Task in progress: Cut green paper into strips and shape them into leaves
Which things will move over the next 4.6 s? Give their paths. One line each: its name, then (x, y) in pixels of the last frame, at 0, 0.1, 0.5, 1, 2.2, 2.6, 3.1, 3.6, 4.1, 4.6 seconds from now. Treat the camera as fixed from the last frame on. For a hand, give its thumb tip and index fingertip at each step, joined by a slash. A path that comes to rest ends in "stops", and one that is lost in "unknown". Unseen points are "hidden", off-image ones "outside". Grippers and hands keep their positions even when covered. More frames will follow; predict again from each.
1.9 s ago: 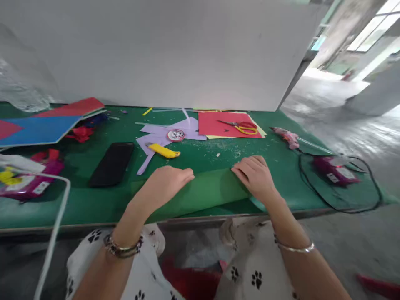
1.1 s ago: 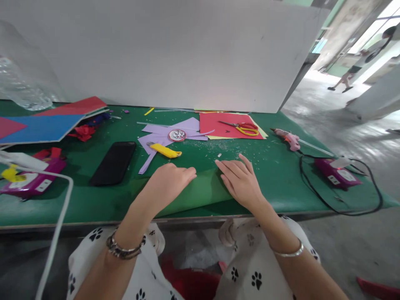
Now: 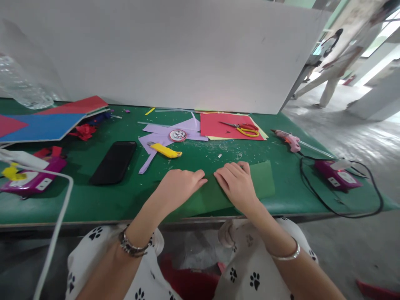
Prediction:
green paper sheet: (212, 191) (214, 190) (211, 193) (217, 188) (220, 178) (225, 176) (228, 176) (218, 181) (202, 184) (201, 184)
left hand: (203, 181)/(194, 186) (202, 180)/(193, 184) (197, 181)/(187, 189) (191, 175)/(177, 186) (204, 176)/(207, 159) (196, 165)/(190, 172) (188, 167)/(182, 174) (180, 167)/(176, 175) (181, 169)/(178, 176) (194, 168)/(189, 173)
right hand: (216, 171)/(218, 179) (219, 169)/(221, 177) (209, 172)/(212, 179) (214, 168)/(217, 174) (213, 161)/(214, 167) (214, 161)/(218, 168) (216, 155)/(219, 162) (198, 161)/(203, 166) (214, 164)/(220, 172) (209, 165)/(217, 172)

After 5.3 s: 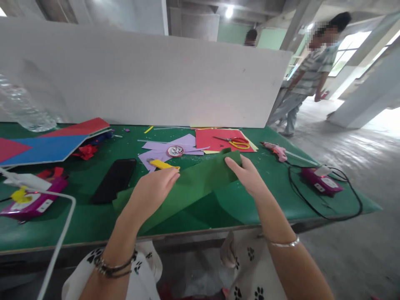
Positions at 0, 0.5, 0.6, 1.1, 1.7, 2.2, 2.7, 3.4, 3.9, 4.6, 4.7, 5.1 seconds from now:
green paper sheet: (186, 185) (203, 179) (206, 181) (207, 185) (225, 192) (215, 187) (198, 186) (199, 186) (201, 191) (208, 188) (213, 190) (212, 184)
left hand: (176, 173)/(172, 185) (200, 166)/(191, 177) (205, 167)/(196, 178) (204, 171)/(200, 181) (232, 169)/(216, 182) (224, 163)/(211, 174) (203, 161)/(192, 173) (198, 164)/(188, 175) (207, 171)/(197, 181) (202, 174)/(194, 181) (205, 173)/(195, 181) (197, 170)/(192, 175)
right hand: (224, 158)/(222, 156) (229, 161)/(237, 169) (234, 163)/(244, 173) (247, 161)/(255, 180) (254, 166)/(250, 180) (249, 161)/(245, 174) (254, 153)/(254, 170) (255, 150)/(253, 164) (217, 172)/(213, 177) (220, 170)/(215, 174) (211, 173)/(210, 178) (213, 165)/(212, 171)

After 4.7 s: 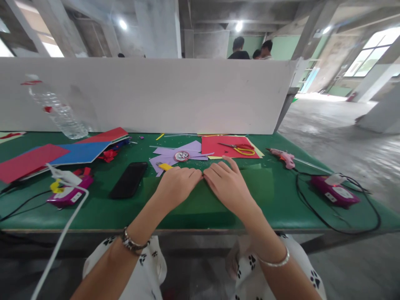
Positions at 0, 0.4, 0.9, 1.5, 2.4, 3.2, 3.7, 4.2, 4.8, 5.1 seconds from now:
left hand: (200, 174)/(193, 181) (197, 173)/(193, 177) (193, 182)/(191, 185) (191, 183)/(197, 181) (185, 207)/(189, 192) (173, 211)/(177, 192) (172, 211)/(177, 192) (181, 213)/(181, 192) (214, 193)/(212, 196) (213, 184)/(204, 186)
right hand: (206, 174)/(206, 179) (210, 167)/(210, 174) (211, 178)/(211, 181) (211, 180)/(211, 182) (210, 179)/(211, 182) (174, 237)/(171, 211) (233, 226)/(224, 207) (242, 210)/(234, 198) (221, 192)/(225, 200) (216, 184)/(220, 191)

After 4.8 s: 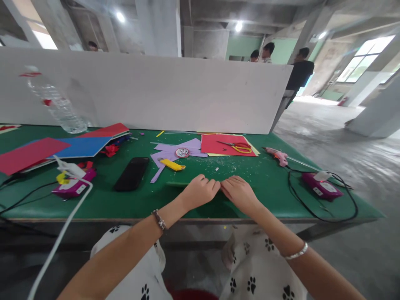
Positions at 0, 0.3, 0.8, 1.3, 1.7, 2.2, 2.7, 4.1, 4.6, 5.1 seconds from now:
green paper sheet: (211, 188) (214, 186) (224, 189) (206, 204) (199, 200) (177, 196) (186, 196) (193, 202) (194, 194) (181, 192)
left hand: (214, 186)/(212, 189) (215, 176)/(206, 178) (160, 166)/(153, 173) (199, 184)/(191, 189) (195, 186)/(186, 191) (176, 184)/(168, 188) (190, 179)/(185, 182) (200, 181)/(191, 184) (183, 178)/(177, 186) (188, 178)/(185, 182)
right hand: (221, 184)/(224, 192) (218, 176)/(221, 183) (239, 176)/(239, 184) (218, 181)/(214, 184) (217, 181)/(217, 189) (220, 175)/(215, 168) (196, 183)/(200, 186) (213, 177)/(211, 181) (236, 177)/(233, 184) (216, 182)/(212, 173)

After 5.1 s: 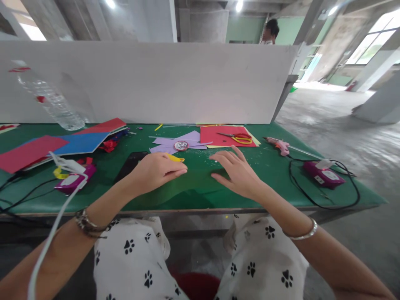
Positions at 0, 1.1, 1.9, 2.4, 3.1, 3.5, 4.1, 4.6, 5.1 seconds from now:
green paper sheet: (178, 184) (212, 188) (198, 198) (192, 191) (188, 185) (188, 190) (210, 193) (216, 183) (210, 177)
left hand: (185, 170)/(182, 175) (166, 169)/(158, 176) (203, 183)/(190, 188) (186, 185)/(181, 187) (181, 182)/(178, 186) (194, 183)/(190, 181) (200, 177)/(192, 181) (161, 168)/(155, 173) (193, 187)/(197, 175)
right hand: (214, 173)/(210, 165) (226, 173)/(233, 181) (217, 180)/(212, 182) (230, 175)/(230, 183) (255, 171)/(249, 175) (215, 178)/(213, 175) (208, 178)/(214, 185) (229, 168)/(233, 175) (221, 186)/(220, 190)

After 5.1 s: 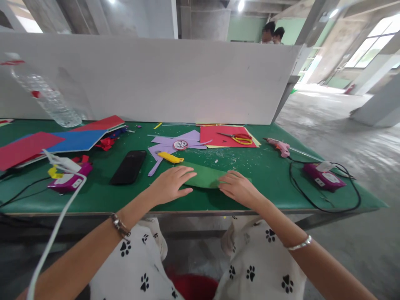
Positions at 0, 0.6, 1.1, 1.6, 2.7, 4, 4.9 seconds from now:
green paper sheet: (209, 178) (209, 193) (212, 194) (214, 167) (214, 172) stops
left hand: (192, 188)/(196, 175) (192, 199)/(191, 180) (191, 200)/(190, 181) (185, 162)/(184, 163) (185, 189)/(182, 196) (211, 211)/(212, 192) (208, 217)/(209, 189)
right hand: (220, 187)/(220, 191) (227, 188)/(223, 171) (233, 176)/(231, 177) (243, 162)/(238, 162) (246, 190)/(241, 196) (211, 184)/(215, 188) (211, 180)/(215, 185)

